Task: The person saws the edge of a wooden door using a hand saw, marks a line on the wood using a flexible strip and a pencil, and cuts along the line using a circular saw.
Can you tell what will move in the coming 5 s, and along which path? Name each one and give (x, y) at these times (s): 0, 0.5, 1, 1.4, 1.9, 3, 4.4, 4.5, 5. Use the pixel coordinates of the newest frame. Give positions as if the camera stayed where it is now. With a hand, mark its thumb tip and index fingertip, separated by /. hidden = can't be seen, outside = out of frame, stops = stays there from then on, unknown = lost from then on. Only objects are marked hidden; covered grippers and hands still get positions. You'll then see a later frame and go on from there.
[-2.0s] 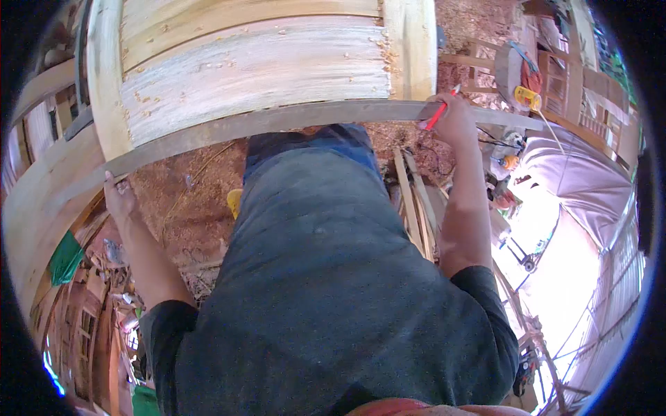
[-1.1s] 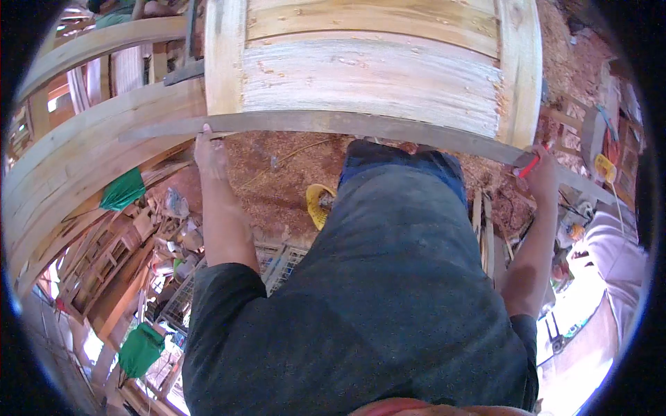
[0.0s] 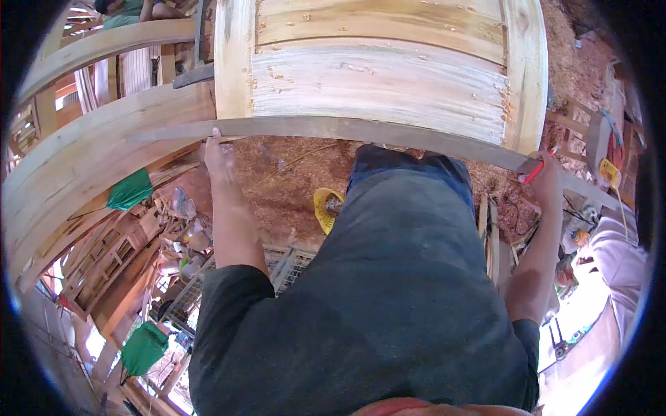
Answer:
long flexible gray-brown strip: (375, 131) (373, 131) (379, 132) (429, 139) (431, 140) (431, 141) (336, 124) (316, 119) (262, 126)
red pencil: (536, 171) (536, 172) (534, 172) (571, 187) (530, 146) (548, 162) (403, 109) (304, 117) (213, 112)
left hand: (214, 127)/(216, 124) (215, 128)/(215, 125) (215, 130)/(218, 127) (350, 142)/(301, 120) (373, 148)/(316, 119) (373, 151)/(318, 118) (358, 145)/(329, 123) (352, 147)/(329, 123) (338, 143)/(338, 126)
right hand: (530, 173)/(538, 158) (528, 176)/(538, 157) (530, 175)/(539, 155) (556, 162)/(549, 158) (515, 141)/(517, 149) (530, 154)/(532, 159) (375, 106)/(376, 103) (286, 122)/(289, 113) (205, 122)/(208, 117)

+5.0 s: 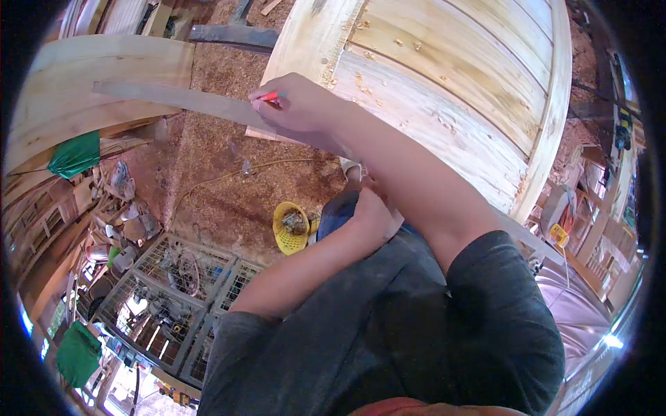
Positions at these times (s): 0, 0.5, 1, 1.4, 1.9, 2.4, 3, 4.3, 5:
long flexible gray-brown strip: (312, 138) (311, 134) (323, 143) (381, 161) (423, 201) (485, 229) (525, 225) (588, 168) (600, 63)
red pencil: (270, 99) (317, 122) (298, 111) (447, 150) (488, 228) (522, 244) (543, 248) (579, 231) (583, 185)
left hand: (409, 193)/(406, 173) (395, 189)/(391, 166) (397, 190)/(395, 169) (389, 182)/(394, 156) (401, 196)/(416, 181) (453, 237)/(446, 210) (522, 249)/(511, 231) (588, 179)/(584, 169) (603, 74)/(597, 66)
right hand: (256, 107)/(254, 101) (323, 128)/(326, 125) (285, 116)/(292, 116) (434, 136)/(429, 124) (473, 232)/(490, 215) (507, 249)/(526, 241) (548, 237)/(546, 238) (583, 226)/(576, 228) (581, 179)/(578, 182)

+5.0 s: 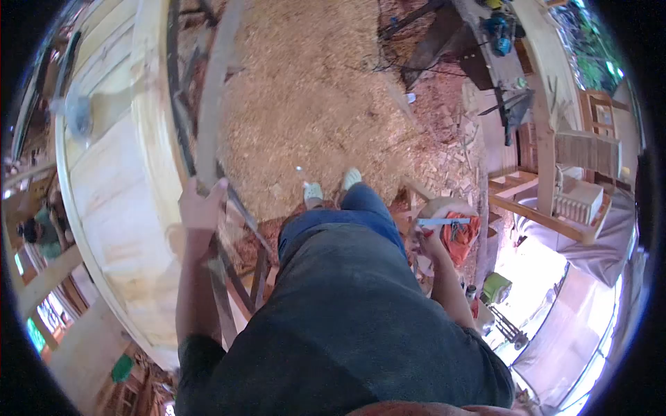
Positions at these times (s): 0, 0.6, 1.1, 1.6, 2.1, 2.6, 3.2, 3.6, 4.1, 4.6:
long flexible gray-brown strip: (206, 172) (193, 13) outside outside outside outside hidden outside outside outside
red pencil: (426, 233) (414, 55) outside outside outside outside hidden outside hidden (75, 19)
left hand: (224, 180)/(210, 184) (207, 12)/(198, 23) outside outside unknown
right hand: (415, 230)/(414, 234) (405, 59)/(410, 64) outside outside outside outside unknown

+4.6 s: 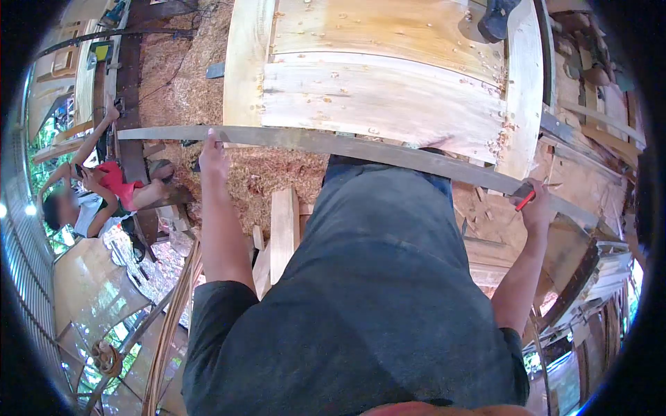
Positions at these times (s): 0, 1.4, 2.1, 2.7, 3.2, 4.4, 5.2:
long flexible gray-brown strip: (364, 150) (389, 150) (367, 146) (365, 146) (365, 147) (390, 150) (370, 147)
red pencil: (528, 199) (528, 194) (528, 194) (529, 195) (527, 196) (528, 194) (545, 192)
left hand: (213, 132)/(213, 134) (216, 131)/(218, 132) (221, 131)/(218, 132) (220, 131)/(218, 132) (221, 132)/(218, 133) (216, 131)/(218, 133) (249, 136)/(213, 138)
right hand: (515, 203)/(531, 180) (519, 195)/(529, 174) (519, 198)/(532, 174) (520, 198)/(532, 175) (524, 197)/(533, 175) (519, 194)/(530, 175) (542, 184)/(547, 172)

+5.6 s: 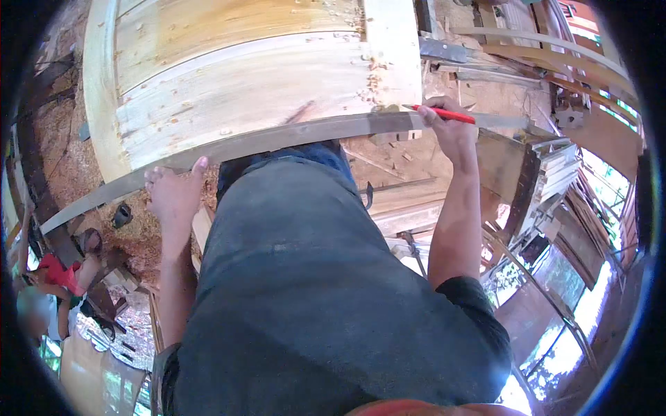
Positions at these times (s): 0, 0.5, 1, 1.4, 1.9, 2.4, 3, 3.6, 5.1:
long flexible gray-brown strip: (268, 138) (282, 136) (285, 137) (284, 137) (282, 138) (280, 137) (238, 147) (147, 173) (149, 176)
red pencil: (442, 112) (417, 111) (425, 106) (440, 104) (433, 110) (447, 111) (437, 91) (126, 163) (102, 179)
left hand: (204, 163)/(155, 169) (208, 159)/(162, 172) (206, 159)/(179, 179) (206, 159)/(175, 177) (204, 157)/(170, 173) (206, 158)/(169, 172) (200, 161)/(166, 182) (184, 174)/(167, 157) (180, 182)/(173, 180)
right hand: (422, 108)/(423, 107) (398, 119)/(396, 112) (404, 114)/(404, 109) (414, 111)/(416, 108) (425, 111)/(427, 108) (426, 112)/(424, 110) (407, 92)/(403, 87) (120, 176)/(122, 170) (99, 189)/(106, 181)

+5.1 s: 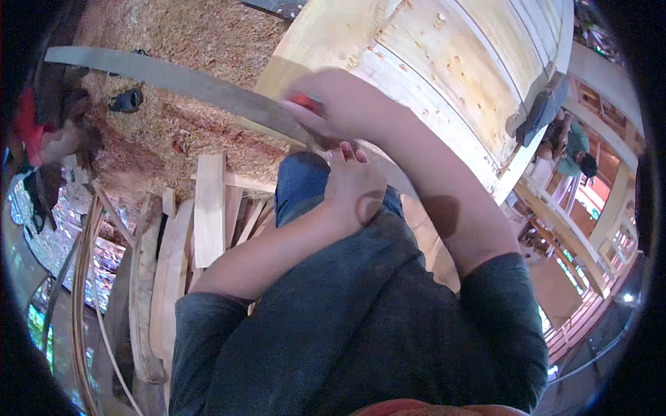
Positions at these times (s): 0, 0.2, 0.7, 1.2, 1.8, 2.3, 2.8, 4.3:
long flexible gray-brown strip: (317, 137) (319, 138) (321, 137) (315, 136) (328, 142) (402, 185) (403, 229) (120, 238)
red pencil: (304, 102) (306, 108) (338, 118) (324, 109) (362, 110) (417, 191) (422, 218) (372, 247)
left hand: (373, 186)/(357, 172) (368, 180)/(360, 165) (369, 184)/(361, 170) (366, 182)/(362, 182) (374, 186)/(359, 181) (345, 178)/(348, 164) (378, 228)/(373, 221) (167, 256)/(176, 236)
right hand: (289, 110)/(299, 108) (301, 117)/(312, 115) (310, 120)/(315, 117) (298, 110)/(299, 106) (341, 113)/(337, 108) (407, 197)/(425, 180) (400, 236)/(410, 226) (372, 237)/(374, 234)

